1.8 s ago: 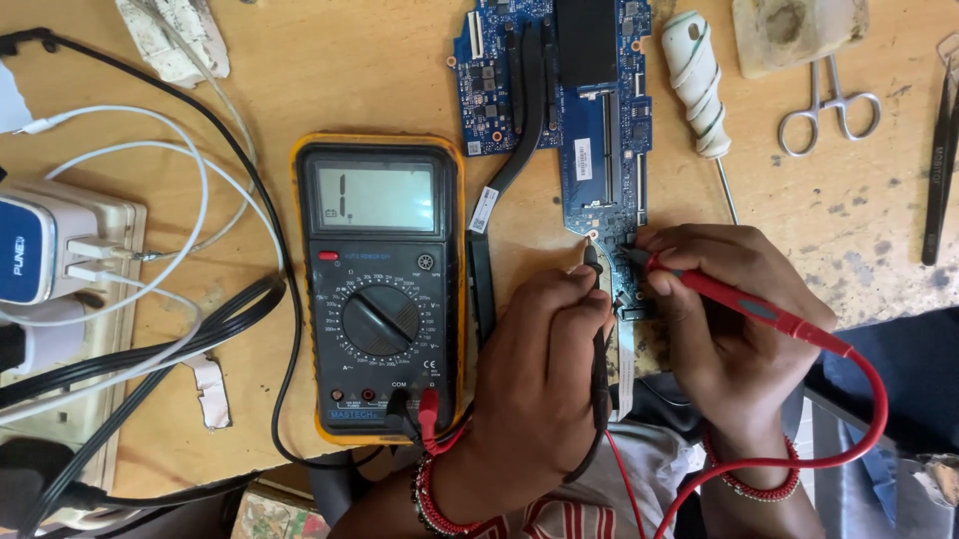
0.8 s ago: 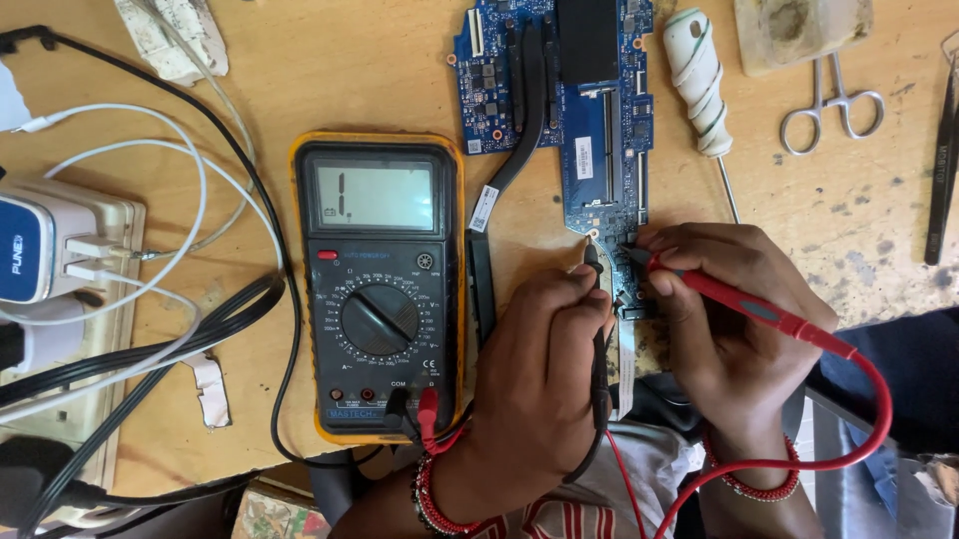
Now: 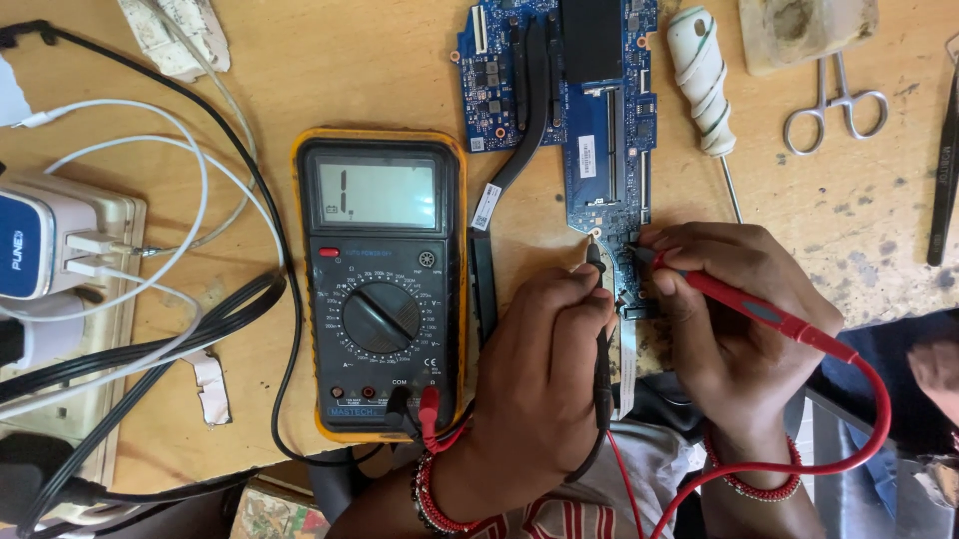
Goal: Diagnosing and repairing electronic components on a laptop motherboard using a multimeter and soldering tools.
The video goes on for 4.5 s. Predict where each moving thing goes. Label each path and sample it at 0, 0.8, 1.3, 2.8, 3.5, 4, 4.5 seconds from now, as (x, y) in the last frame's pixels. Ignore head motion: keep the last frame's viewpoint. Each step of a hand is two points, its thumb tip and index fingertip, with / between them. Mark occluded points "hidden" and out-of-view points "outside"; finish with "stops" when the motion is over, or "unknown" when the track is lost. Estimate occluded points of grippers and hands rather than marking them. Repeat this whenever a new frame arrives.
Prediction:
right hand: (662, 261)/(671, 265) (657, 261)/(670, 260) (653, 263)/(665, 262) (673, 273)/(681, 267) stops

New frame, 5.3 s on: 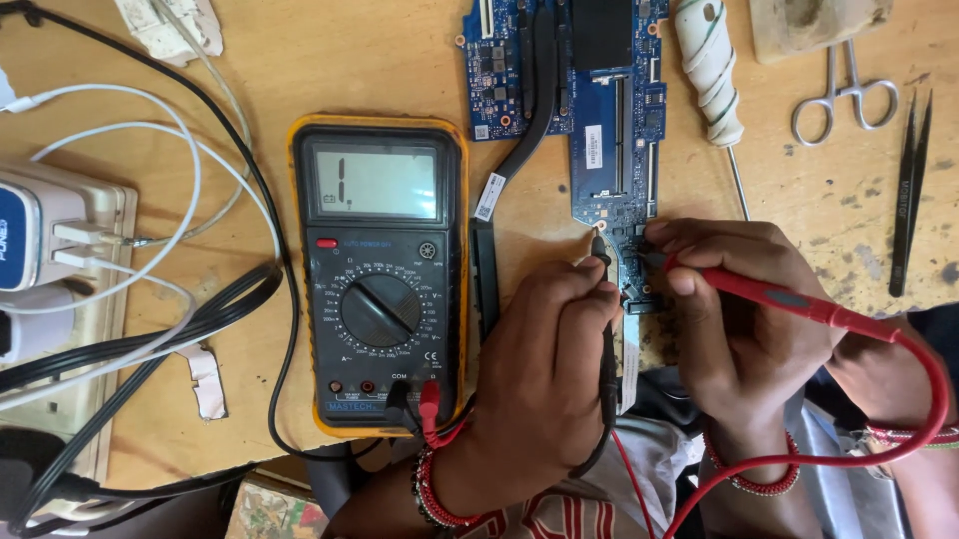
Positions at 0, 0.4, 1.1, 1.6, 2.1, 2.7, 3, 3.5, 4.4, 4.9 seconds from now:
red multimeter probe: (764, 293) (759, 295) (759, 296) (756, 293) (759, 293) (787, 391) (744, 399) (728, 381) (730, 326) (719, 328)
left hand: (604, 311)/(613, 304) (601, 309)/(613, 303) (601, 310)/(610, 304) (604, 308)/(610, 303) (601, 307)/(610, 301) (604, 303)/(611, 298) (614, 278)/(619, 287) (608, 284)/(605, 281) stops
right hand: (686, 264)/(690, 258) (679, 265)/(685, 260) (680, 263)/(684, 261) (682, 260)/(682, 254) (682, 259)/(684, 254) (713, 331)/(699, 341) (705, 356)/(699, 364) (710, 357)/(727, 359) (673, 288)/(689, 287) (663, 276)/(679, 275)

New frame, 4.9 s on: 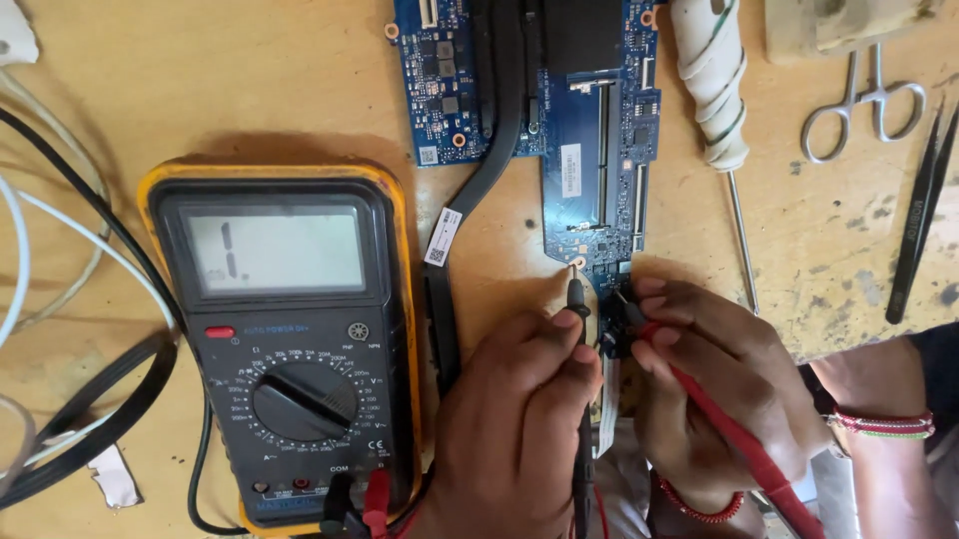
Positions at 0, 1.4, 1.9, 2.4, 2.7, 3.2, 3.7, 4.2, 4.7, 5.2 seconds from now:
red multimeter probe: (716, 413) (728, 399) (728, 398) (730, 400) (726, 399) (729, 398) (735, 415) (727, 412) (727, 406) (727, 400)
left hand: (592, 369)/(588, 368) (591, 372)/(594, 372) (599, 377)/(595, 368) (596, 369)/(593, 364) (594, 372)/(590, 365) (597, 374)/(595, 364) (615, 373)/(600, 373) (600, 371)/(599, 372) (594, 368)/(597, 370) (598, 362)/(599, 371)
right hand: (651, 344)/(669, 338) (661, 329)/(669, 339) (658, 335)/(667, 334) (664, 330)/(670, 338) (662, 339)/(663, 341) (667, 336)/(681, 336) (673, 358)/(687, 359) (661, 362)/(686, 354) (665, 351)/(673, 347) (669, 349)/(684, 343)

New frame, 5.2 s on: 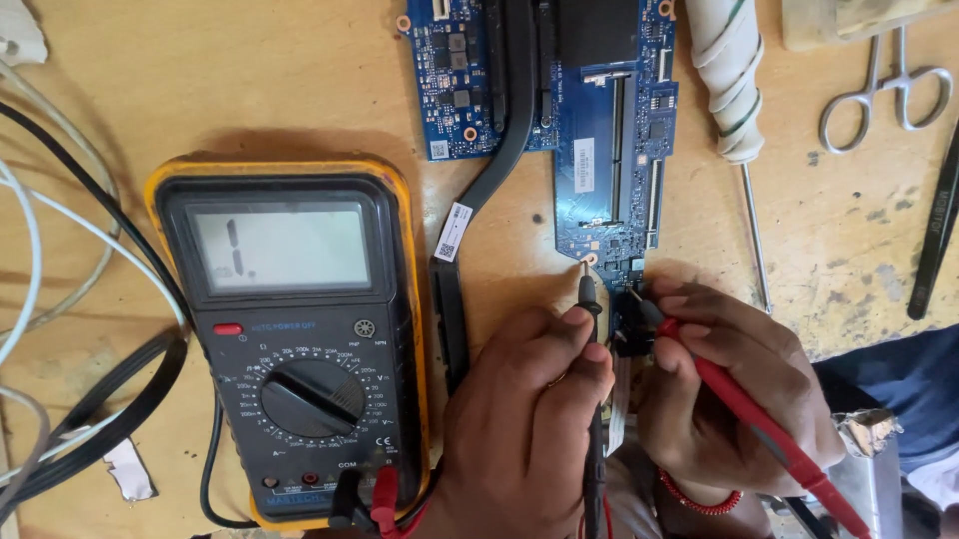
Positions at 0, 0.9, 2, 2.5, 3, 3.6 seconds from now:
red multimeter probe: (734, 398) (724, 397) (723, 398) (781, 429) outside (676, 427)
black multimeter probe: (595, 413) (591, 410) (591, 411) (601, 426) outside hidden
left hand: (599, 359)/(601, 369) (596, 355)/(599, 367) (597, 361)/(598, 364) (610, 396)/(607, 375) outside (638, 503)/(665, 449)
right hand: (674, 346)/(690, 340) (661, 333)/(682, 334) (652, 332)/(677, 333) (726, 382)/(736, 354) outside/(760, 495) (667, 397)/(667, 352)

